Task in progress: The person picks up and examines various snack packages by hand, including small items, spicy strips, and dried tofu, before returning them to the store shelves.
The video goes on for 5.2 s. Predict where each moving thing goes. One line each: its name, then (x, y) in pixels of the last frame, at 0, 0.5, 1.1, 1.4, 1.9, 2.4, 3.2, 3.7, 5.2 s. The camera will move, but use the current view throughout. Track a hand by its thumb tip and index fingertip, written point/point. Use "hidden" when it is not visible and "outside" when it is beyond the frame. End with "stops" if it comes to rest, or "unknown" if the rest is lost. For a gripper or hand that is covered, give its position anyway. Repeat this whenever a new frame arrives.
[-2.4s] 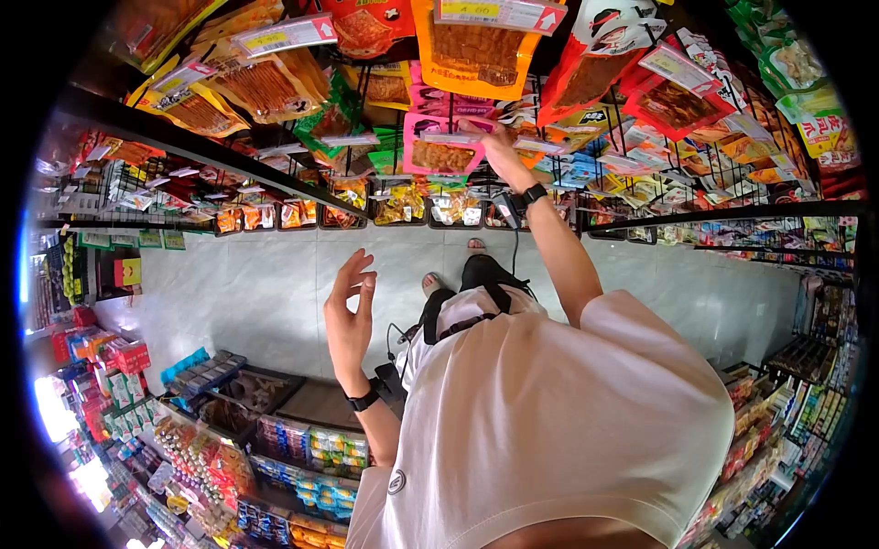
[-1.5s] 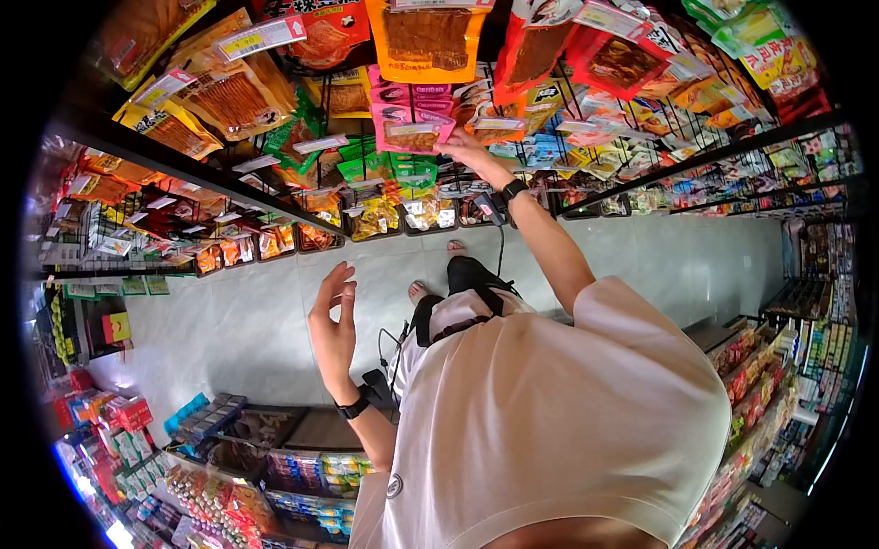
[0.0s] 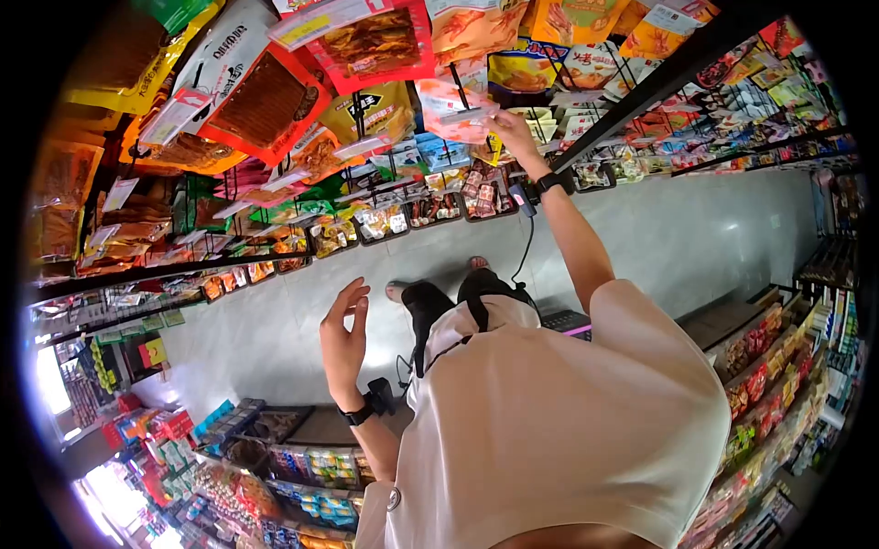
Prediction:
pink pouch with orange chicken feet pattern: (457, 113) (484, 192) (495, 218) (495, 216) (509, 233) (507, 161) (467, 129) (460, 107) (455, 101)
left hand: (363, 295)/(361, 276) (429, 280)/(414, 249) (475, 289)/(458, 232) (465, 279)/(467, 230) (469, 310)/(496, 273) (448, 296)/(453, 262) (420, 286)/(421, 258) unknown
right hand: (482, 118)/(483, 112) (513, 186)/(507, 176) (510, 192)/(496, 180) (507, 196)/(496, 186) (521, 177)/(509, 169) (511, 136)/(505, 131) (481, 115)/(474, 109) (468, 91)/(465, 93) (411, 157)/(413, 159)

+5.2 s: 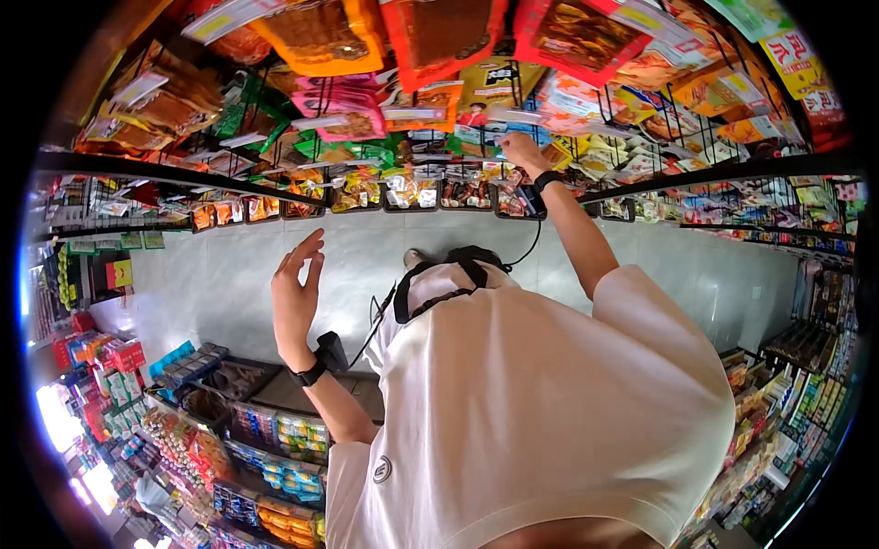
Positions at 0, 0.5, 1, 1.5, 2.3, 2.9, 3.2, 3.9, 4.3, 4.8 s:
green and white spicy strip packet: hidden (476, 145) (487, 153) (487, 163) (487, 206) (523, 176) (536, 159) (524, 148) (526, 156) (548, 218)
left hand: (319, 253)/(320, 228) (289, 274)/(291, 255) (301, 254)/(305, 234) (309, 254)/(313, 234) (463, 243)/(461, 223) (523, 211)/(514, 200) (511, 187)/(492, 158) (516, 198)/(512, 181) (509, 198)/(507, 182) (507, 247)/(506, 240)
right hand: (503, 140)/(501, 142) (506, 149)/(495, 145) (505, 160)/(504, 158) (504, 168)/(510, 153) (558, 183)/(549, 176) (557, 210)/(557, 208) (579, 201)/(583, 199) (582, 181)/(585, 175) (577, 210)/(573, 186) (585, 201)/(578, 187)

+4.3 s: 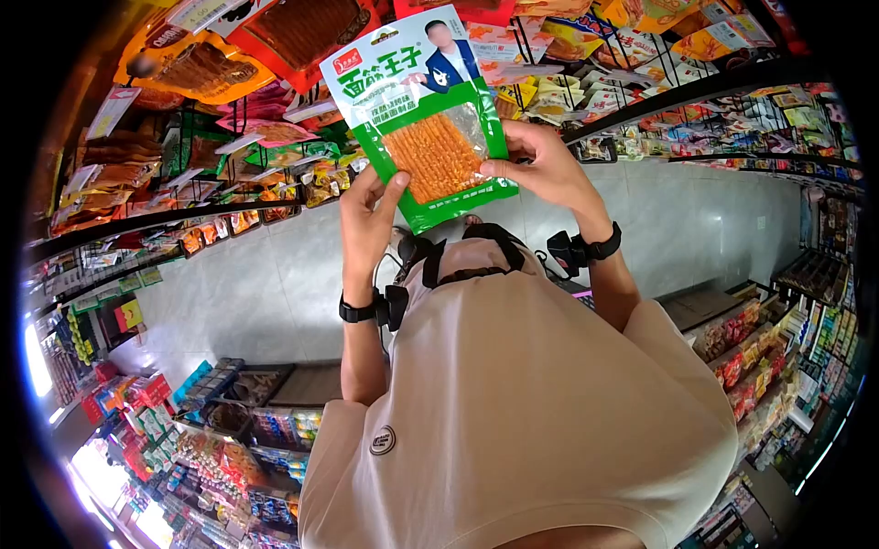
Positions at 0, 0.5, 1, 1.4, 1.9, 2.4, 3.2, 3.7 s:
green and white spicy strip packet: (419, 122) (465, 181) (466, 164) (433, 139) (422, 132) (419, 120) hidden hidden
left hand: (405, 172)/(404, 155) (425, 220)/(424, 213) (394, 219)/(395, 198) (395, 259)/(394, 243) (404, 260)/(401, 247) (399, 259)/(396, 244) (273, 309)/(267, 294) (274, 431)/(269, 426)
right hand: (482, 168)/(477, 141) (494, 155)/(486, 140) (473, 161)/(474, 158) (440, 134)/(447, 138) (434, 128)/(432, 132) (427, 116)/(425, 117) (470, 185)/(476, 187) (318, 243)/(325, 243)

